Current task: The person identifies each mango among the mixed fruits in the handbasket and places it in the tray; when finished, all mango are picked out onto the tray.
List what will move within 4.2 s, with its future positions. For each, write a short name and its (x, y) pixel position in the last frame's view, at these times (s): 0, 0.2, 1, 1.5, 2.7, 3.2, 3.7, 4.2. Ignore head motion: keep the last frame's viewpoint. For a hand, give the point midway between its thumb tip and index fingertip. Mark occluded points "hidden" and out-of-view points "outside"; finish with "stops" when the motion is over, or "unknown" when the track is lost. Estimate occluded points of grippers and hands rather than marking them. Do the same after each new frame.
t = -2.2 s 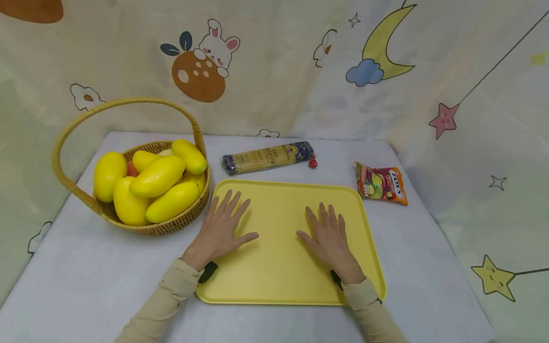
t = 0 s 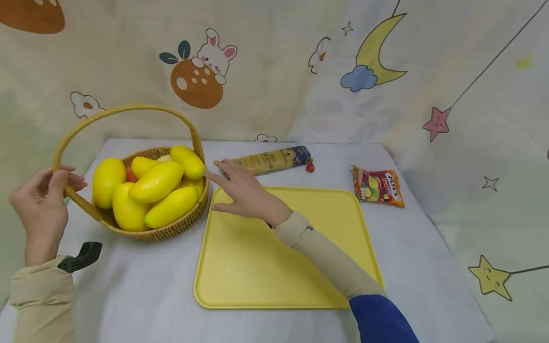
yellow mango: (157, 182) (157, 182) (153, 188) (153, 186) (174, 188) (222, 199) (224, 205) (223, 205)
right hand: (208, 191) (185, 183) (144, 192) (145, 189) (173, 187) (218, 199) (221, 205) (220, 206)

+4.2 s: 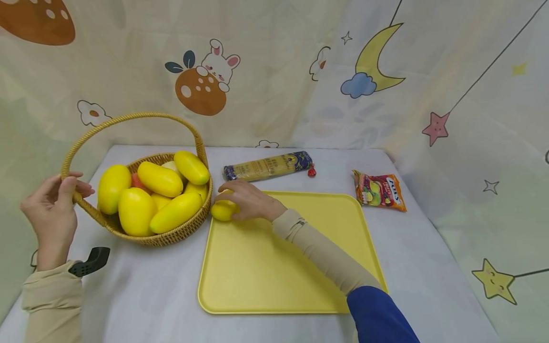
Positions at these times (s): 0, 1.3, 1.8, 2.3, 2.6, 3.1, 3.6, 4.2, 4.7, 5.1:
yellow mango: (176, 212) (173, 216) (173, 216) (172, 213) (182, 202) (208, 206) (223, 224) (226, 232) (228, 237) (231, 240)
right hand: (224, 210) (172, 213) (172, 216) (173, 212) (184, 203) (209, 205) (224, 224) (227, 232) (229, 237) (229, 239)

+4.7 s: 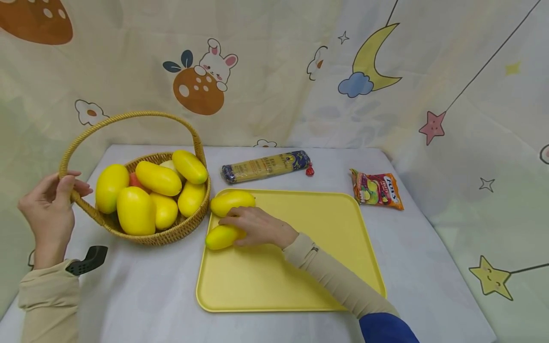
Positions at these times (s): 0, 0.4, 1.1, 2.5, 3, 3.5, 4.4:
yellow mango: (226, 235) (229, 239) (231, 244) (236, 246) stops
right hand: (227, 236) (227, 238) (226, 241) (180, 170) (178, 168) (175, 167) (179, 172)

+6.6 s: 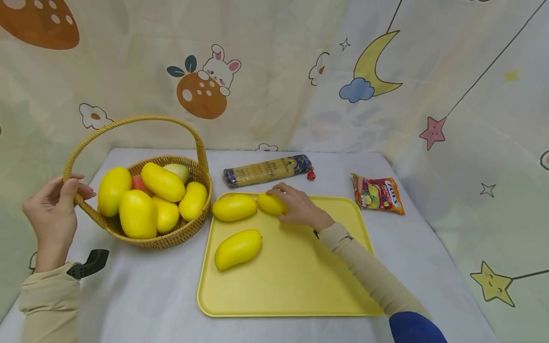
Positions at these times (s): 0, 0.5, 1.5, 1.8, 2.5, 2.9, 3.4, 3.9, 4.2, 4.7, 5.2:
yellow mango: (163, 182) (163, 182) (163, 182) (163, 182) (163, 182) (161, 181) (158, 179) (157, 181) (159, 178) (179, 177) (217, 180)
right hand: (275, 205) (275, 204) (245, 191) (216, 187) (169, 177) (157, 176) (151, 181) (157, 183) (159, 181) (181, 179) (219, 181)

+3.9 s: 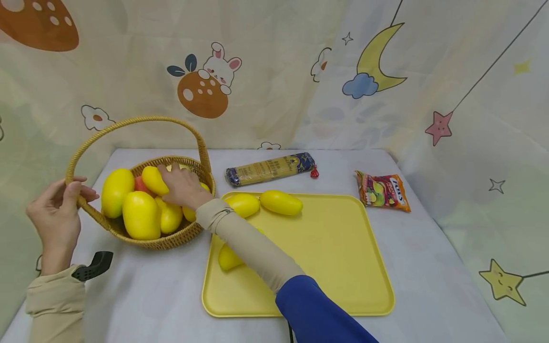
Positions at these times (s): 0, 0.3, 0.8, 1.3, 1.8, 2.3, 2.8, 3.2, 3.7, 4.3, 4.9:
yellow mango: (160, 182) (161, 179) (181, 178) (219, 180) (253, 190) (269, 203) (273, 213) (275, 220) (276, 224) (277, 225) (287, 218)
right hand: (159, 184) (161, 182) (183, 179) (221, 181) (256, 191) (271, 204) (276, 215) (278, 221) (279, 225) (279, 226) (270, 216)

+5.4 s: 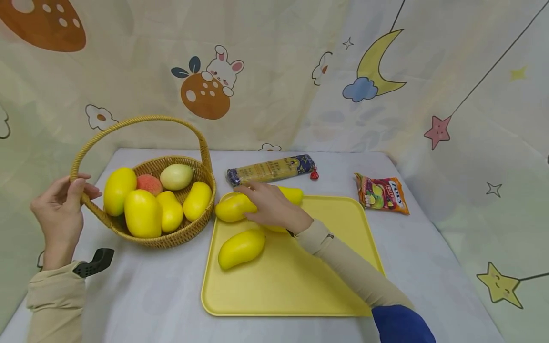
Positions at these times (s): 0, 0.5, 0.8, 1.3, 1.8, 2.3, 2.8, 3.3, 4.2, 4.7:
yellow mango: (197, 201) (197, 201) (197, 201) (195, 204) (194, 205) (193, 206) (191, 207) (188, 208) (221, 191) (270, 187)
right hand: (239, 203) (204, 193) (194, 190) (193, 199) (192, 204) (189, 209) (187, 211) (184, 211) (214, 194) (263, 189)

